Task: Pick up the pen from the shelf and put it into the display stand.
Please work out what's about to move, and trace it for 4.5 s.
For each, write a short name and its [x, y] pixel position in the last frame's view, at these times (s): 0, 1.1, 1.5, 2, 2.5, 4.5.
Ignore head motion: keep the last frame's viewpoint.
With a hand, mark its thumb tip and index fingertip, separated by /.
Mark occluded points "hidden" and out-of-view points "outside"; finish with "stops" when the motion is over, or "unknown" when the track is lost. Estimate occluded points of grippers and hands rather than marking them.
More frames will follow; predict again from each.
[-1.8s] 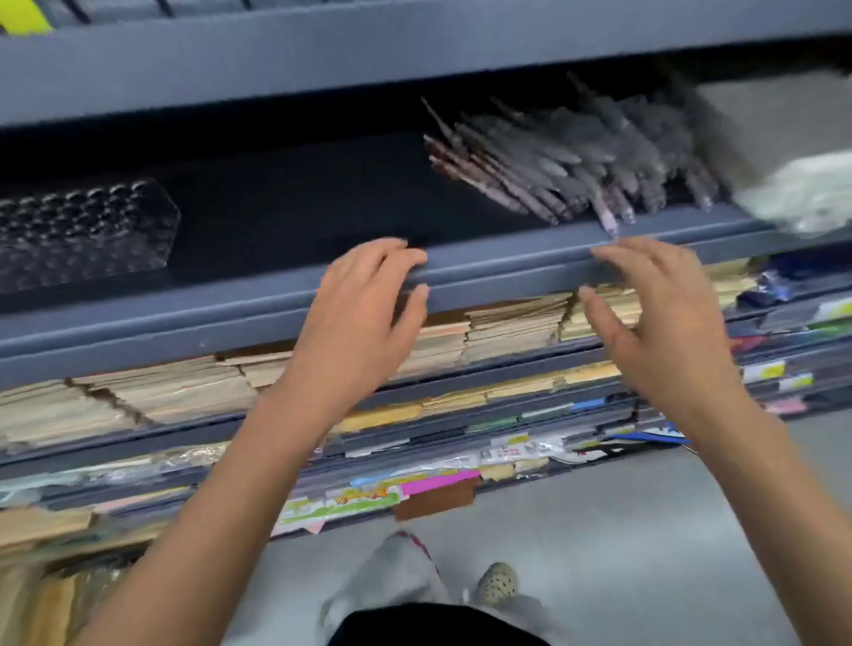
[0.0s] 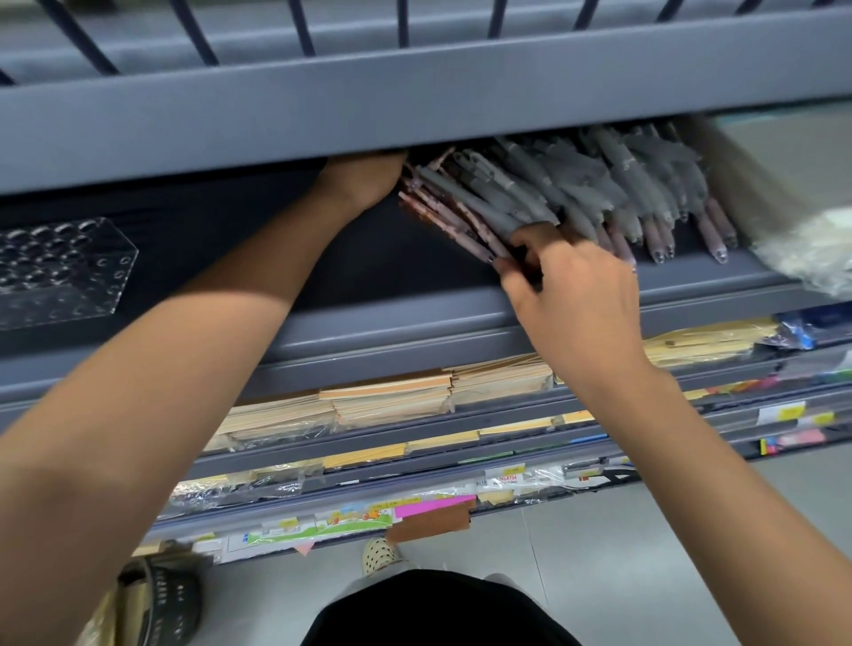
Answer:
bunch of pink and gray pens: hidden hidden [408, 216] [421, 211] [438, 213] [364, 207]
left hand: [414, 131]/[403, 120] [300, 161]/[290, 153] [435, 218]/[416, 236] [481, 179]/[451, 206] [485, 206]/[451, 205] [405, 140]/[408, 156]
right hand: [505, 256]/[519, 240] [537, 236]/[543, 240] [523, 238]/[524, 238] [606, 205]/[626, 163] [596, 186]/[590, 169] [565, 204]/[578, 173]

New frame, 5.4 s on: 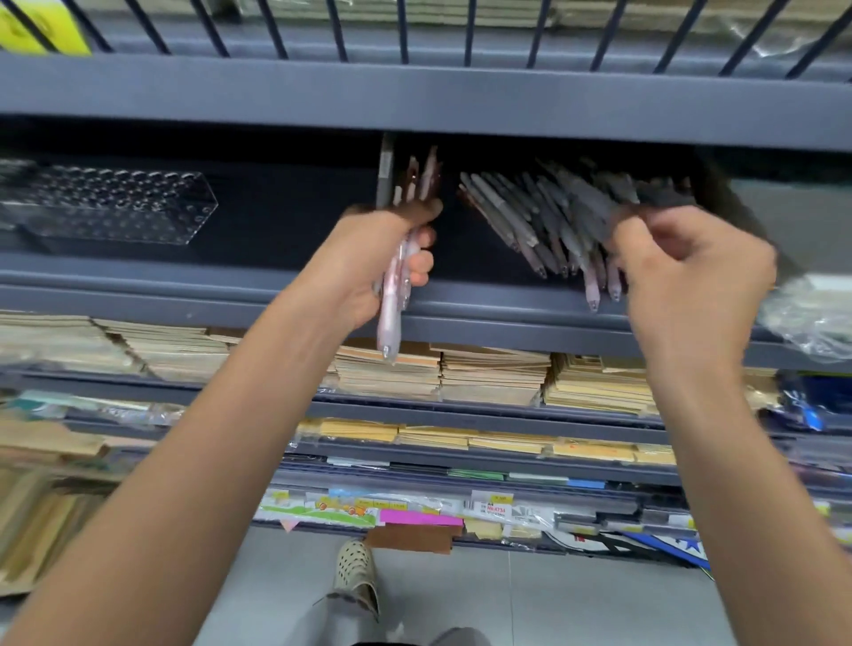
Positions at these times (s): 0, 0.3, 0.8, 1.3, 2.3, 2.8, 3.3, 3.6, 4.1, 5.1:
bunch of pink and gray pens: [399, 246] [318, 314] outside outside outside outside outside outside outside outside
gray pen: [586, 197] [439, 305] [62, 352] outside outside outside outside outside stops
pink pen: hidden hidden hidden hidden hidden hidden outside outside outside [30, 142]
gray pen with barcode label: [385, 180] [274, 259] outside outside outside outside outside outside outside outside
left hand: [440, 211]/[431, 216] [345, 250]/[337, 272] [2, 308]/outside outside outside outside outside outside outside outside
right hand: [630, 214]/[610, 240] [507, 355]/[504, 334] [123, 385]/[131, 361] outside outside outside outside outside outside [19, 131]/[39, 142]

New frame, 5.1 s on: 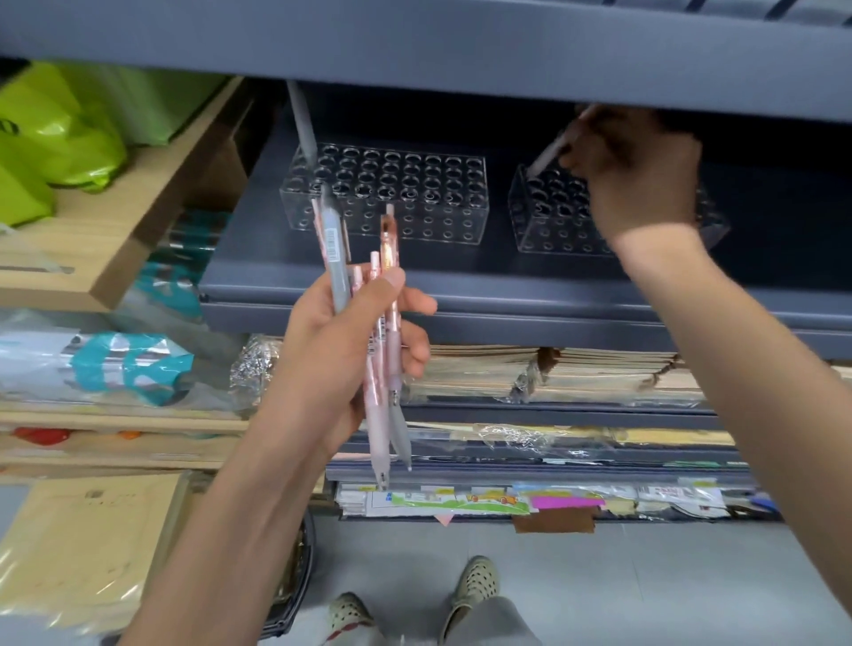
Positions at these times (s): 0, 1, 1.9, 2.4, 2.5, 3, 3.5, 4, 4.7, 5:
bunch of pink and gray pens: [373, 333] [350, 365] [364, 352] [370, 351] [371, 353] [371, 359] [411, 350] [427, 342] [410, 337] [404, 342]
pink pen: [559, 143] [542, 150] [542, 150] [542, 150] [542, 150] [542, 150] [542, 150] [542, 150] [542, 150] hidden
pink pen: [391, 293] [387, 327] [574, 157] [545, 157] [544, 158] [548, 158] [560, 151] [560, 151] [560, 151] hidden
pink pen: hidden hidden hidden [392, 355] [393, 360] [399, 367] [437, 369] [500, 245] [573, 169] [547, 170]
pink pen: hidden hidden hidden hidden hidden hidden [416, 385] [432, 382] [423, 366] [422, 356]
pink pen: hidden [313, 278] [318, 269] [321, 264] [323, 269] [333, 262] [391, 261] [416, 254] [404, 266] [399, 271]
gray pen with barcode label: [334, 264] [335, 293] [331, 272] [339, 282] [341, 284] [348, 287] [404, 287] [424, 284] [396, 277] [381, 306]
left hand: [397, 271]/[405, 292] [394, 320]/[403, 311] [365, 289]/[362, 310] [396, 284]/[390, 296] [397, 285]/[386, 297] [408, 293]/[407, 300] [463, 304]/[459, 289] [477, 309]/[459, 308] [439, 266]/[447, 304] [428, 315]/[448, 293]
right hand: [580, 131]/[563, 141] [396, 261]/[397, 273] [637, 155]/[619, 137] [571, 108]/[573, 123] [570, 115]/[569, 127] [554, 116]/[560, 154] [453, 275]/[451, 278] [522, 221]/[511, 221] [614, 135]/[595, 147] [569, 138]/[566, 141]

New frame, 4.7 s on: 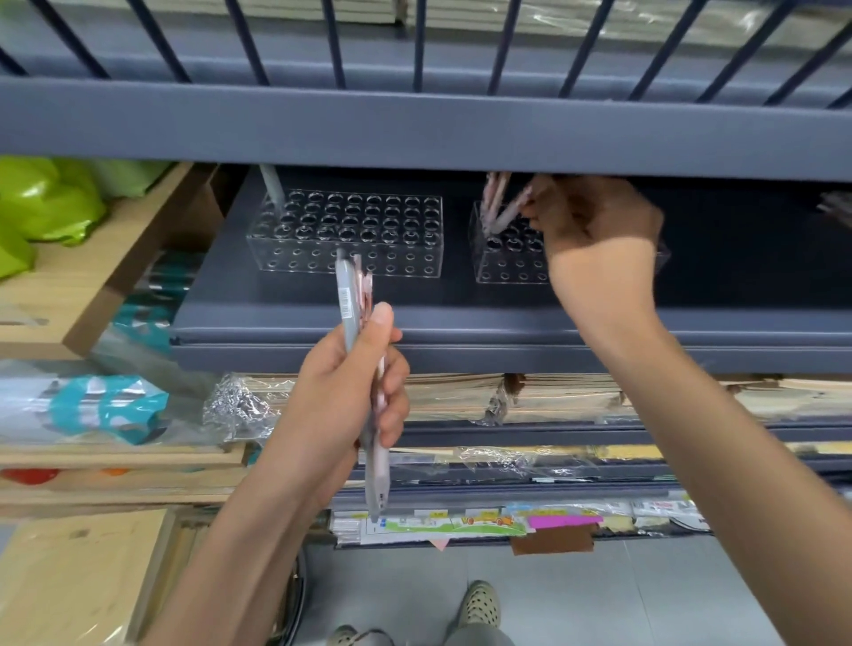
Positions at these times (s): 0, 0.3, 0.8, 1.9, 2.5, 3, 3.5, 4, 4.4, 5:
bunch of pink and gray pens: [363, 373] [361, 376] [366, 376] [450, 366] [443, 379] [380, 374] [355, 379] [336, 379] [334, 374] [321, 365]
pink pen: [514, 209] [495, 209] [494, 211] [500, 209] [500, 209] [500, 209] hidden hidden hidden hidden
pink pen: [377, 400] [378, 389] [391, 398] [541, 276] [554, 243] [516, 216] [497, 222] [498, 225] [498, 226] [490, 217]
gray pen: hidden hidden [376, 372] [466, 411] [471, 423] [406, 418] [368, 422] [348, 424] [347, 419] [338, 397]
pink pen: [358, 306] [354, 310] [357, 319] [455, 306] [438, 317] [368, 307] [351, 311] [332, 311] [330, 308] [318, 318]
gray pen with barcode label: [349, 317] [338, 343] [341, 332] [435, 320] [420, 338] [352, 327] [334, 332] [315, 332] [313, 328] [298, 332]
left hand: [386, 306]/[400, 339] [381, 350]/[403, 327] [395, 337]/[408, 341] [479, 324]/[474, 339] [466, 333]/[466, 351] [380, 316]/[409, 336] [358, 319]/[388, 343] [343, 320]/[373, 342] [350, 322]/[359, 340] [340, 340]/[355, 345]
right hand: [547, 179]/[532, 189] [510, 181]/[511, 181] [504, 197]/[499, 178] [592, 205]/[590, 206] [553, 230]/[554, 222] [516, 206]/[521, 210] [500, 204]/[500, 195] [476, 181]/[515, 197] [494, 181]/[521, 179] [516, 175]/[528, 190]

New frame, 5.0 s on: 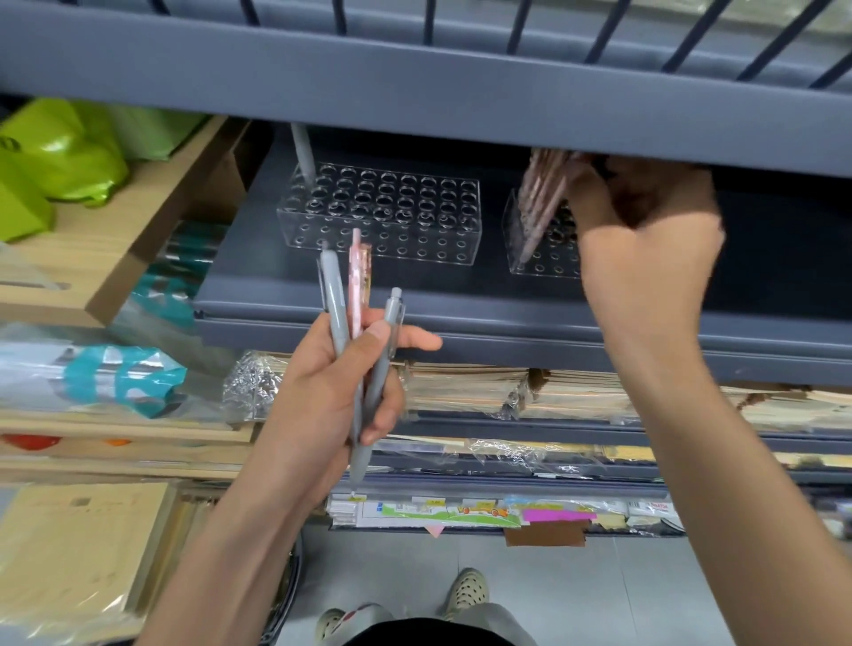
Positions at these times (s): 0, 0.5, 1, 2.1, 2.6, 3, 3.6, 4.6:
bunch of pink and gray pens: [357, 349] [339, 355] [249, 348] [196, 358] [192, 362] [202, 366] hidden hidden
gray pen: [377, 384] [364, 407] [282, 383] [320, 147] [303, 149] [306, 149] [305, 159] [305, 159]
pink pen: [357, 300] [350, 310] [266, 308] [215, 341] [215, 338] [239, 340] [265, 328] [633, 178]
gray pen with barcode label: [335, 313] [323, 327] [237, 328] [187, 359] [181, 366] [184, 364] [194, 350] [430, 344]
left hand: [379, 324]/[392, 331] [370, 348]/[376, 356] [273, 338]/[287, 345] [211, 375]/[214, 388] [189, 379]/[241, 370] [201, 373]/[228, 384] [215, 361]/[236, 375] [422, 343]/[444, 356]
right hand: [580, 162]/[589, 178] [399, 328]/[393, 326] [291, 318]/[293, 331] [325, 136]/[324, 142] [299, 137]/[318, 135] [307, 146]/[318, 139] [248, 305]/[268, 316] [650, 184]/[657, 181]

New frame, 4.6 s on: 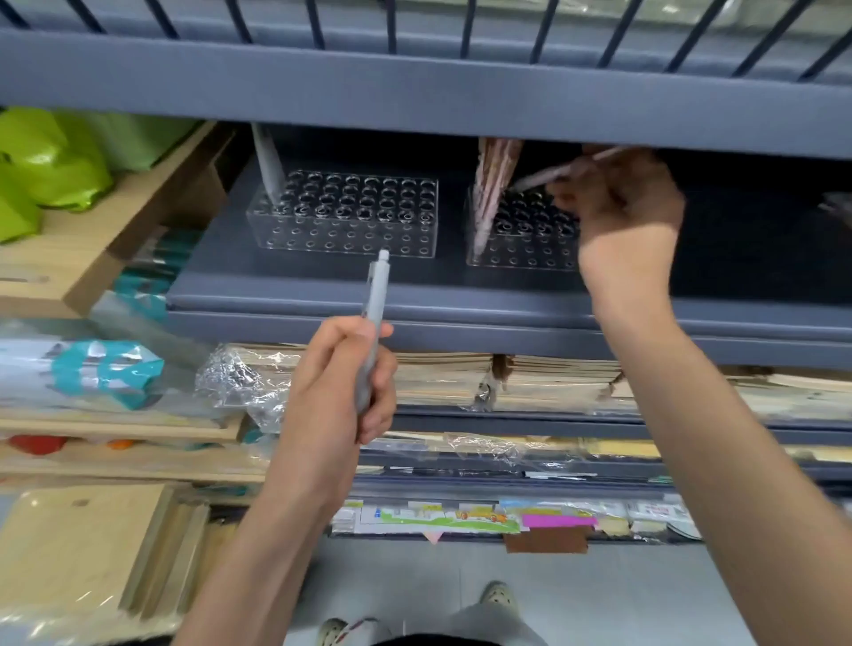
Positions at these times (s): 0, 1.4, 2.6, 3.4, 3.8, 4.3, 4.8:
pink pen: [566, 169] [498, 167] hidden hidden hidden hidden hidden
gray pen with barcode label: [373, 326] [345, 314] [283, 157] [276, 165] [275, 164] [279, 181] [279, 181]
left hand: [365, 326]/[385, 337] [318, 349]/[321, 331] [251, 308]/[253, 271] [252, 304]/[252, 270] [249, 308]/[251, 273] [175, 375]/[206, 354] outside
right hand: [583, 174]/[585, 170] [556, 197]/[534, 169] [282, 117]/[270, 133] [236, 112]/[255, 138] [231, 107]/[253, 149] [352, 333]/[346, 324] outside

